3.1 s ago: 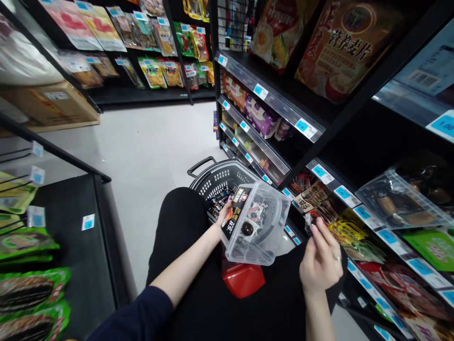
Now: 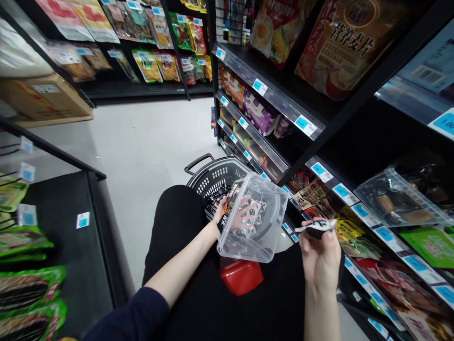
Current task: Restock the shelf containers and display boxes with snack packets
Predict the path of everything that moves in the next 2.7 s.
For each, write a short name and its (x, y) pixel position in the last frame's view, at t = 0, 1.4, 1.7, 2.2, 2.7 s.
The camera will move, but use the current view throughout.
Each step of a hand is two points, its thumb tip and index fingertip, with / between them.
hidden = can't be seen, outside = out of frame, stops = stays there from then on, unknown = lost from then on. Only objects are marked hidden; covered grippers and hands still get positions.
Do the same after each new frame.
clear plastic tub with black label: (252, 219) (346, 162) (354, 150) (359, 151) (359, 151)
left hand: (227, 195)/(251, 196) (235, 192)/(247, 195) (236, 194)/(246, 195) (240, 199)/(249, 201) (240, 201)/(248, 203)
right hand: (325, 231)/(316, 222) (353, 181)/(353, 183) (363, 154)/(368, 149) unknown

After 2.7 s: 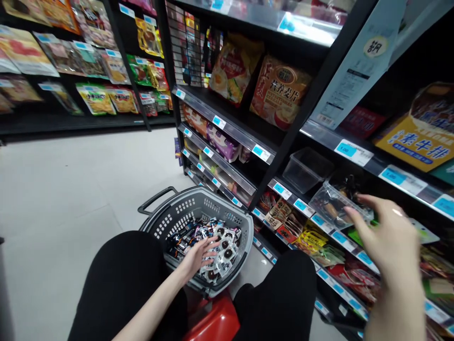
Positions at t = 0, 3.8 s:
clear plastic tub of brown snacks: (336, 206) (215, 256)
left hand: (208, 239)/(217, 239) (190, 238)/(213, 237)
right hand: (346, 212)/(351, 201) (221, 248)/(226, 232)

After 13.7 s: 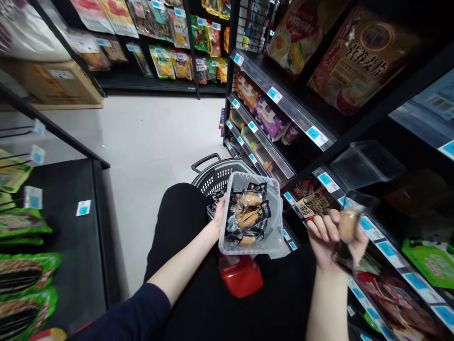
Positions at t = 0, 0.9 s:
right hand: (355, 224)/(337, 224) (270, 221)/(268, 213)

